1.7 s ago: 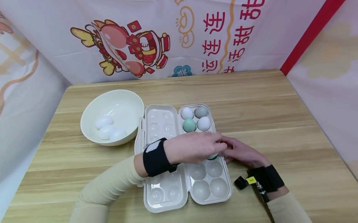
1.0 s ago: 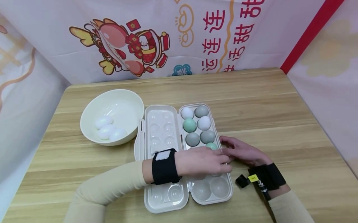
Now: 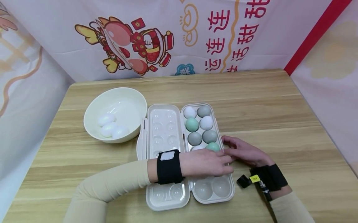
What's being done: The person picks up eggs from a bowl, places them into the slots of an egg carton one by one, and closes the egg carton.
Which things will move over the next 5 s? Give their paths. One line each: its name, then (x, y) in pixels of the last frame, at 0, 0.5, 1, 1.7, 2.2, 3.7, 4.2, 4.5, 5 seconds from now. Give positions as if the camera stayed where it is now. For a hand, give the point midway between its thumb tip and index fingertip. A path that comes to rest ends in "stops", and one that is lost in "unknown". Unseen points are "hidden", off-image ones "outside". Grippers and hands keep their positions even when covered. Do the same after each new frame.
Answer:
left hand: (218, 169) (220, 159) (211, 145) (192, 123) (170, 115) (116, 116) stops

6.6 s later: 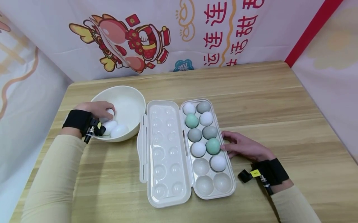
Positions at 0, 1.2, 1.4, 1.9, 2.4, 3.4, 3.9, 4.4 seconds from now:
white egg: (109, 113) (116, 108) (119, 108) (124, 109) (129, 108) (147, 109) (154, 113) (161, 116)
left hand: (111, 117) (119, 111) (122, 110) (128, 111) (133, 109) (148, 110) (157, 113) (163, 117)

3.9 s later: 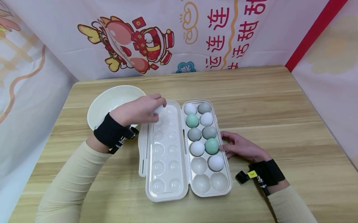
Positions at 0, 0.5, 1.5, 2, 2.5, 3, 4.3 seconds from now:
white egg: (158, 110) (165, 113) (183, 122) hidden hidden hidden hidden
left hand: (160, 112) (166, 116) (183, 124) (193, 135) (200, 146) (203, 156) (201, 165)

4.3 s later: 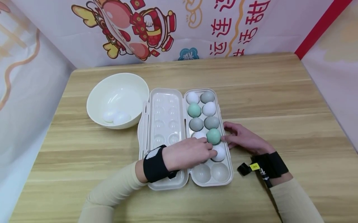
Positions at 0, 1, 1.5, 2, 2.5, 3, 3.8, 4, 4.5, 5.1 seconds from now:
white egg: (110, 116) (110, 116) (110, 116) (110, 116) (110, 116) (110, 116) (110, 116) (110, 116) (110, 112) (111, 108)
left hand: (203, 157) (203, 154) (198, 141) (153, 115) (131, 95) (121, 90) (115, 103) (115, 106) stops

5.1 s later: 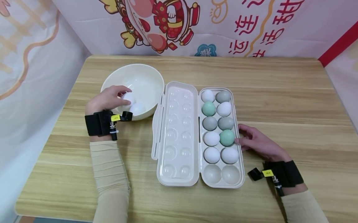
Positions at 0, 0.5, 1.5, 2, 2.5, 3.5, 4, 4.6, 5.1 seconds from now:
white egg: (128, 98) (129, 92) (140, 83) (158, 88) (178, 104) (231, 153) (242, 156) hidden hidden
left hand: (129, 98) (130, 90) (144, 81) (160, 87) (181, 106) (230, 151) (246, 161) (242, 175) (240, 178)

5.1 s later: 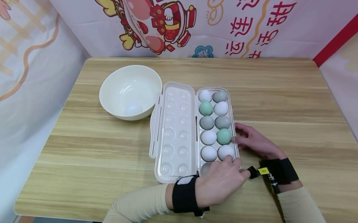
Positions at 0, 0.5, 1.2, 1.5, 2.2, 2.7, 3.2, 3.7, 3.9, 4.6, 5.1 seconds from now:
left hand: (237, 175) (234, 175) (234, 175) (233, 172) (215, 142) (188, 114) (159, 96) (145, 94) (141, 98) (135, 107) (133, 111)

